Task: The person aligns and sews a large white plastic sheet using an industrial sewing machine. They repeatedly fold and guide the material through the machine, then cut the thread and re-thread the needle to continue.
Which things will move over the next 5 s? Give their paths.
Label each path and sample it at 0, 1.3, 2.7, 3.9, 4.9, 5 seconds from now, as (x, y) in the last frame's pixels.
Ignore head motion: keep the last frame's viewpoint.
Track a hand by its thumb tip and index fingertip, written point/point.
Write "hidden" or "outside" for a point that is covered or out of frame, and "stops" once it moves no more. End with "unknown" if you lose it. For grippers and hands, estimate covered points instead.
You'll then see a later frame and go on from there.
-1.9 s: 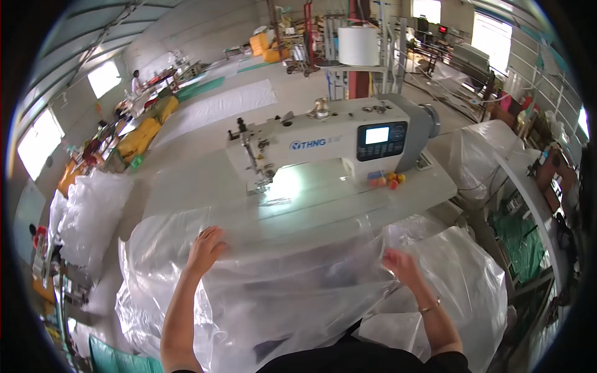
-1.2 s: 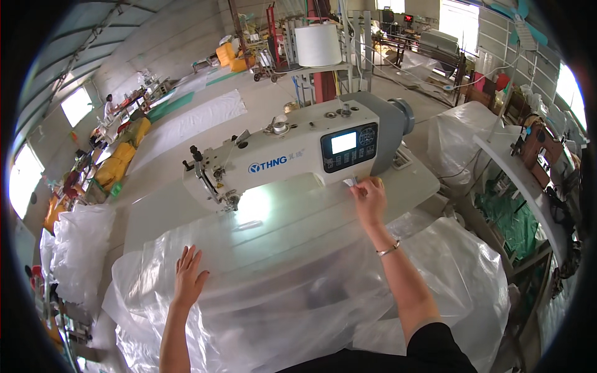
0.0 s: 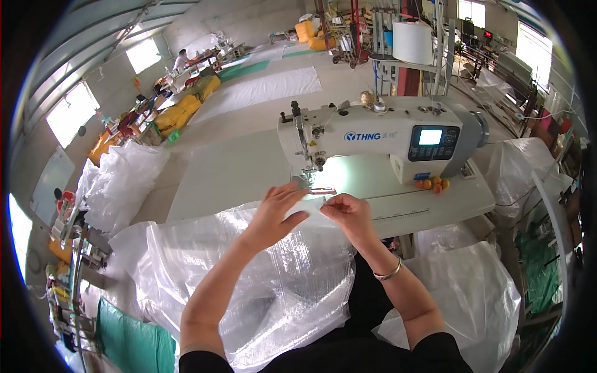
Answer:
large translucent white plastic sheet: (252, 275) (255, 272) (257, 271) (246, 259) (247, 253) (247, 252)
left hand: (303, 214)/(306, 195) (302, 198)/(297, 202) (314, 195)/(307, 202) (315, 215)/(312, 196) stops
right hand: (323, 209)/(325, 207) (324, 300)/(328, 270) (317, 216)/(315, 204) (320, 190)/(316, 189) (326, 165)/(328, 169) (325, 165)/(327, 170)

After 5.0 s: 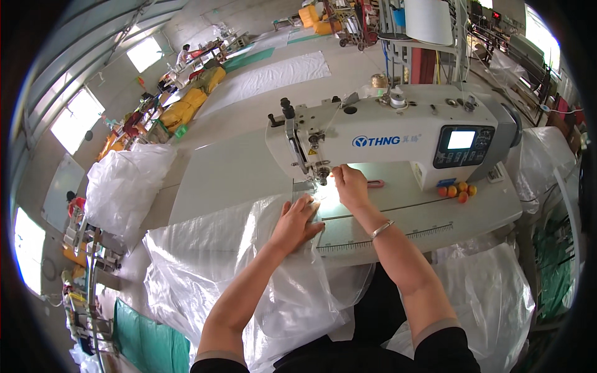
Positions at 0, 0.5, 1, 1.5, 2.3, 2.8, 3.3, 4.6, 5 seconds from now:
large translucent white plastic sheet: (247, 270) (245, 266) (241, 277) (237, 296) (220, 297) (231, 294) (227, 307) (225, 297) (230, 288)
left hand: (320, 226)/(317, 204) (319, 218)/(318, 198) (318, 345)/(318, 323) (255, 356)/(247, 349) (158, 332)/(144, 326) (266, 347)/(266, 342) (285, 365)/(281, 356) (308, 357)/(303, 359) (318, 354)/(312, 356)
right hand: (333, 168)/(335, 173) (334, 182)/(339, 191) (334, 324)/(324, 309) (307, 362)/(296, 356) (306, 346)/(306, 349) (308, 353)/(311, 354) (308, 363)/(314, 361) (318, 284)/(315, 286) (329, 257)/(331, 240)

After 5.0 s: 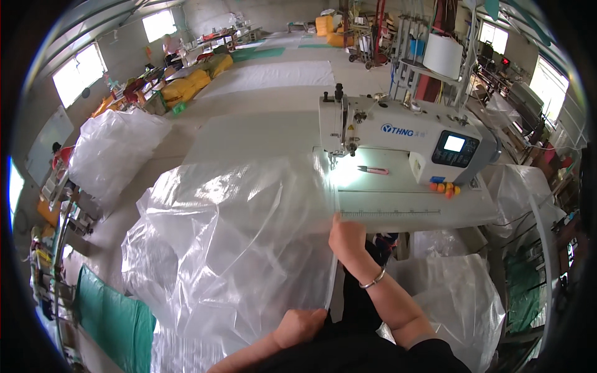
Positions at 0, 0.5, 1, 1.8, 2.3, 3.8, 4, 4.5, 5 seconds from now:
large translucent white plastic sheet: (238, 247) (236, 224) (242, 222) (244, 223) (244, 216) (251, 204) (248, 208) (253, 217) (267, 220)
left hand: (322, 320)/(316, 322) (317, 277)/(315, 277) (341, 240)/(341, 236) (333, 213)/(338, 200) (329, 230)/(334, 215) (288, 282)/(269, 253) (266, 272)/(252, 246) (279, 279)/(275, 250) (333, 273)/(332, 271)
right hand: (334, 229)/(337, 214) (332, 202)/(336, 198) (334, 193)/(336, 192) (346, 240)/(350, 222) (335, 244)/(340, 223) (306, 263)/(306, 256) (294, 283)/(289, 285) (339, 296)/(334, 303) (339, 299)/(339, 308)

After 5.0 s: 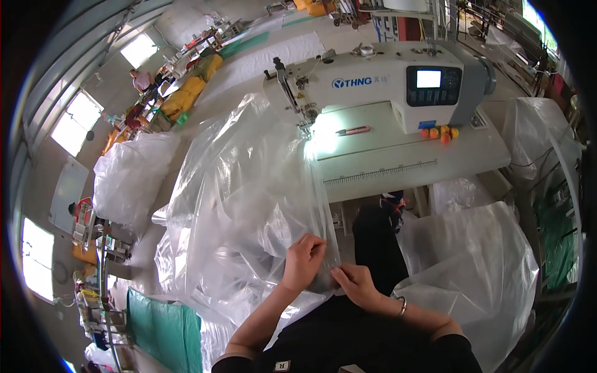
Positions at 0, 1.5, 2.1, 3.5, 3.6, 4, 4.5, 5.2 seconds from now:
large translucent white plastic sheet: (247, 205) (228, 216) (222, 221) (232, 196) (231, 194) (231, 195) (229, 202) (231, 188)
left hand: (323, 246)/(321, 244) (328, 259)/(330, 247) (326, 256)/(325, 248) (314, 239)/(314, 236) (310, 230)/(310, 227) (322, 203)/(322, 201) (322, 198)/(326, 185) (310, 165)/(312, 155)
right hand: (332, 273)/(336, 283) (327, 164)/(333, 156) (326, 181)/(328, 167) (323, 181)/(322, 164) (321, 173)/(321, 160) (318, 157)/(321, 157) (328, 206)/(329, 196) (312, 196)/(320, 190)

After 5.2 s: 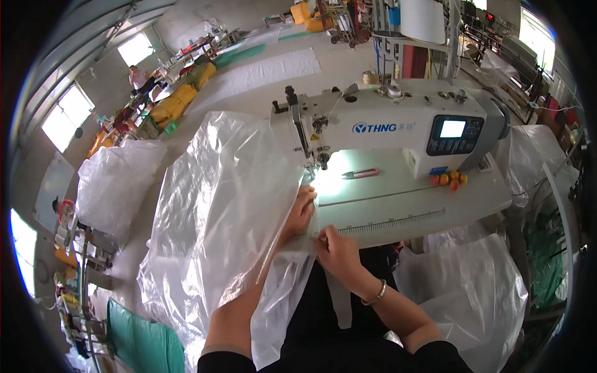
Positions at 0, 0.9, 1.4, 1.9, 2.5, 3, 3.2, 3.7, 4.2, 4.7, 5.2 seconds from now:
large translucent white plastic sheet: (224, 228) (225, 233) (224, 232) (225, 224) (225, 221) (221, 228) (221, 227) (228, 234) (239, 264) (229, 246) (231, 255)
left hand: (311, 207)/(314, 196) (323, 216)/(319, 189) (321, 222)/(317, 192) (310, 214)/(315, 201) (307, 198)/(308, 186) (303, 197)/(305, 182) (304, 251)/(311, 233) (233, 204)/(228, 188) (254, 298)/(246, 290) (205, 293)/(199, 286) (279, 282)/(265, 270)
right hand: (314, 243)/(322, 236) (346, 281)/(345, 264) (329, 220)/(329, 209) (325, 224)/(322, 209) (320, 206)/(319, 193) (316, 198)/(319, 195) (315, 198)/(317, 195) (321, 200)/(318, 195) (336, 195)/(341, 179) (303, 271)/(308, 262) (324, 312)/(326, 321)

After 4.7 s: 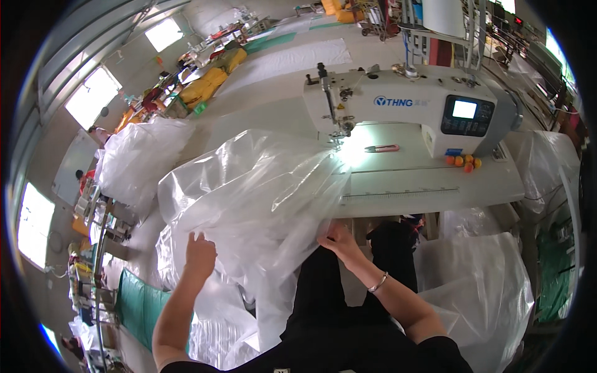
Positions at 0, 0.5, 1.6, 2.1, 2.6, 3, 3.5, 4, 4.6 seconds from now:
large translucent white plastic sheet: (252, 210) (253, 219) (231, 209) (230, 197) (231, 218) (236, 220) (249, 219) (254, 225) (267, 229)
left hand: (224, 256)/(218, 249) (296, 251)/(283, 240) (227, 270)/(221, 262) (204, 214)/(206, 204) (269, 300)/(274, 292) (269, 298)/(271, 292) (302, 319)/(300, 318) (315, 324)/(316, 318) (337, 192)/(336, 175)
right hand: (321, 238)/(326, 230) (337, 274)/(337, 283) (297, 275)/(306, 287) (280, 203)/(273, 188) (276, 264)/(271, 254) (314, 244)/(323, 233) (320, 268)/(309, 272) (320, 273)/(312, 282) (342, 280)/(344, 293)

